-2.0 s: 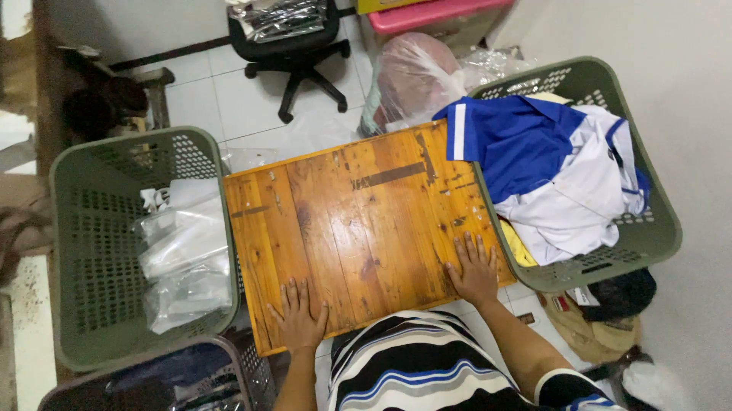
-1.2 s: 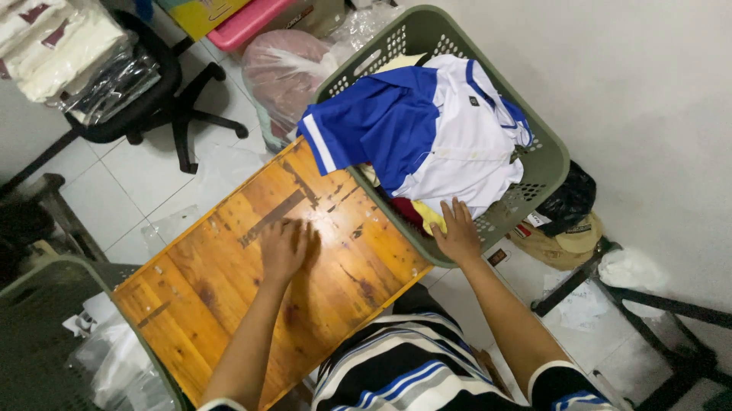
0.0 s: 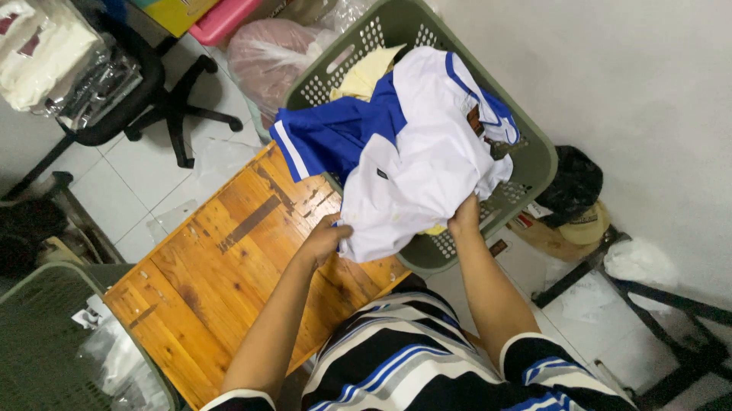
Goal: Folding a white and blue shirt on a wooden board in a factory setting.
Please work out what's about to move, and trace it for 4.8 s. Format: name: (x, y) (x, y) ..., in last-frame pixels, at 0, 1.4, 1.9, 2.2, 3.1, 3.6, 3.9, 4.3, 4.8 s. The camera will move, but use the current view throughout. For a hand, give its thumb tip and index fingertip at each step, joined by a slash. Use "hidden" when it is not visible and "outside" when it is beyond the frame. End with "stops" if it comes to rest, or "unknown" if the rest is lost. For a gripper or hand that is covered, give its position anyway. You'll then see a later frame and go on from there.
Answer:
white and blue long-sleeved shirt: (389, 177) (367, 165) (262, 251) (253, 296) (227, 311) (259, 339) (250, 346) (253, 319) (239, 362)
left hand: (353, 231)/(358, 220) (319, 171)/(310, 159) (229, 322)/(218, 309) (230, 361)/(232, 365) (194, 395)/(184, 381) outside outside/(211, 409) (242, 367)/(215, 359) outside
right hand: (462, 179)/(469, 176) (439, 184)/(436, 156) (349, 235)/(359, 217) (331, 264)/(349, 246) (341, 273)/(340, 259) (403, 305)/(416, 294) (360, 285)/(359, 272) (329, 283)/(333, 262) (376, 332)/(373, 301)

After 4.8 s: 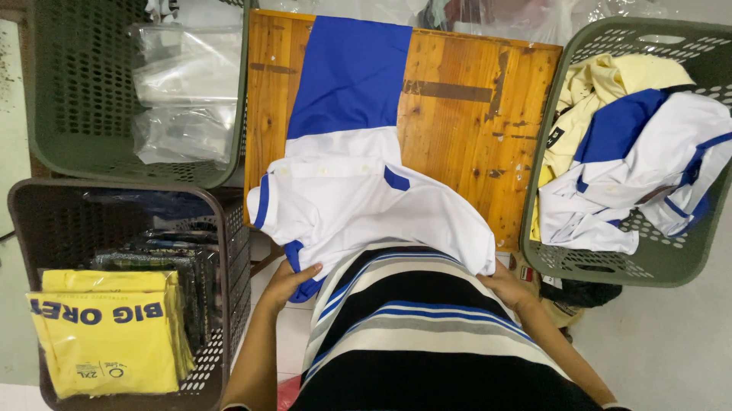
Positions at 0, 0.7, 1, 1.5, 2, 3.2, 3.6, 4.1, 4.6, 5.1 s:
white and blue long-sleeved shirt: (372, 200) (382, 154) (391, 174) (379, 224) (408, 125) (399, 139) (415, 144) (401, 142) stops
left hand: (325, 269)/(317, 250) (336, 179)/(300, 136) (329, 193)/(317, 168) (310, 223)/(288, 227) (316, 133)/(299, 103) unknown
right hand: (476, 273)/(481, 247) (473, 217)/(487, 190) (475, 225)/(485, 212) (505, 218)/(520, 185) (489, 160)/(512, 133) (455, 223)/(470, 190) (472, 236)/(502, 212) (423, 156)/(423, 147) (403, 121)/(403, 121) (369, 113)/(365, 113)

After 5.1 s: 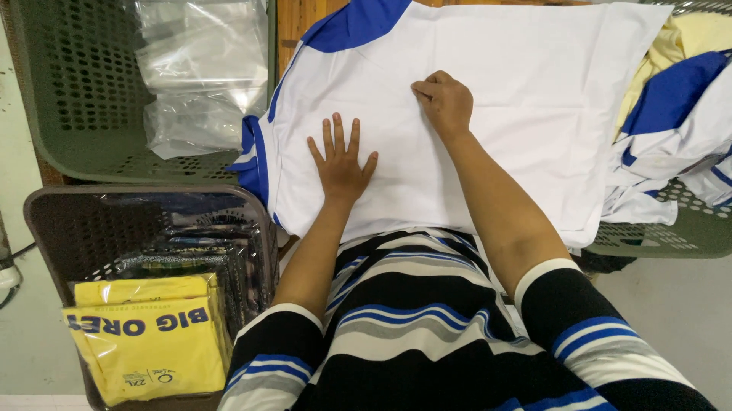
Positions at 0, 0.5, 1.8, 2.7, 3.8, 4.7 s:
white and blue long-sleeved shirt: (440, 120) (440, 120) (441, 94) (455, 118) (441, 137) (443, 147)
left hand: (375, 154)/(357, 120) (374, 155)/(360, 122) (312, 160)/(269, 156) (311, 210)/(310, 192) (331, 283)/(318, 261) (366, 320)/(341, 299)
right hand: (418, 91)/(415, 92) (474, 113)/(474, 112) (559, 187)/(605, 188) (617, 209)/(619, 215) (599, 234)/(605, 223) (591, 230)/(596, 221)

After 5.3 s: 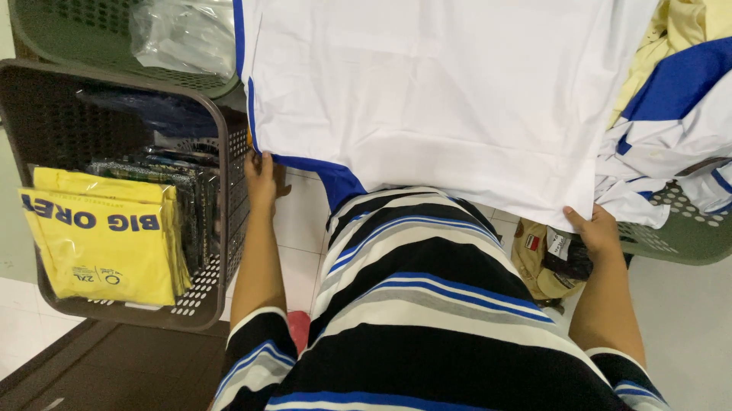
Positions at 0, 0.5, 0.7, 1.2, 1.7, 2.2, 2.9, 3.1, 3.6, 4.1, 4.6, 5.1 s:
white and blue long-sleeved shirt: (429, 97) (430, 97) (425, 100) (424, 102) (430, 71) (435, 45) (429, 53) (429, 46) (426, 47) (434, 46) (432, 59) (424, 59)
left hand: (266, 155)/(255, 156) (253, 155)/(251, 167) (252, 164)/(247, 187) (241, 159)/(244, 176) (208, 49)/(223, 71) (245, 15)/(235, 21) (293, 133)/(284, 141) (258, 35)/(255, 35) (255, 91)/(235, 79) (224, 60)/(223, 68) (239, 85)/(220, 88) (266, 109)/(254, 79)
right hand: (565, 209)/(572, 203) (587, 224)/(584, 222) (577, 232)/(574, 230) (583, 238)/(576, 244) (646, 161)/(649, 167) (638, 95)/(630, 92) (500, 147)/(519, 122) (499, 147)/(518, 121) (580, 145)/(611, 147) (620, 163)/(629, 161) (614, 167)/(615, 169) (594, 156)/(627, 141)

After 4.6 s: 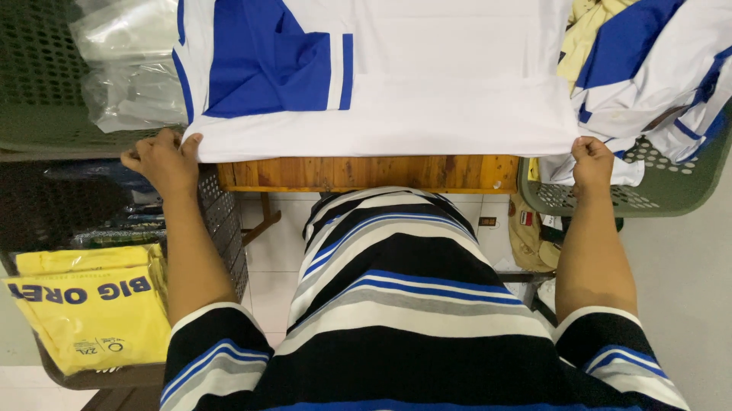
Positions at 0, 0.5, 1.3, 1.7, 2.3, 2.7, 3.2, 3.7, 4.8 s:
white and blue long-sleeved shirt: (377, 74) (367, 79) (366, 86) (369, 91) (380, 90) (382, 85) (382, 79) (372, 80) (357, 95)
left hand: (198, 135)/(179, 141) (226, 155)/(207, 130) (285, 162)/(243, 139) (225, 160)/(192, 146) (234, 161)/(202, 157) (228, 172)/(230, 180) (218, 171)/(210, 177) (215, 167)/(211, 171) (222, 170)/(212, 170)
right hand: (577, 140)/(577, 143) (552, 136)/(580, 117) (519, 141)/(547, 142) (553, 149)/(559, 150) (571, 154)/(571, 154) (566, 145)/(568, 150) (558, 141)/(581, 133) (345, 126)/(336, 93) (596, 49)/(587, 38)

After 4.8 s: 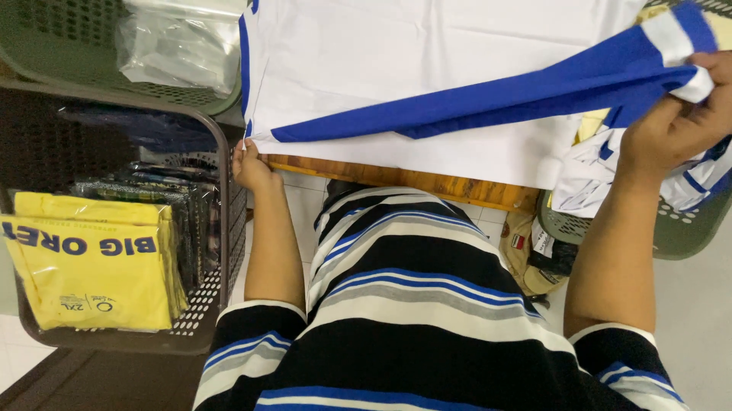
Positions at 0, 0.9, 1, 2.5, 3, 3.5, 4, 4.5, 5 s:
left hand: (254, 143)/(243, 141) (252, 142)/(244, 142) (252, 140)/(244, 141) (252, 139)/(247, 140) (249, 140)/(246, 142) (251, 140)/(246, 141) (243, 139)/(240, 143) (257, 123)/(248, 138) (251, 120)/(246, 133)

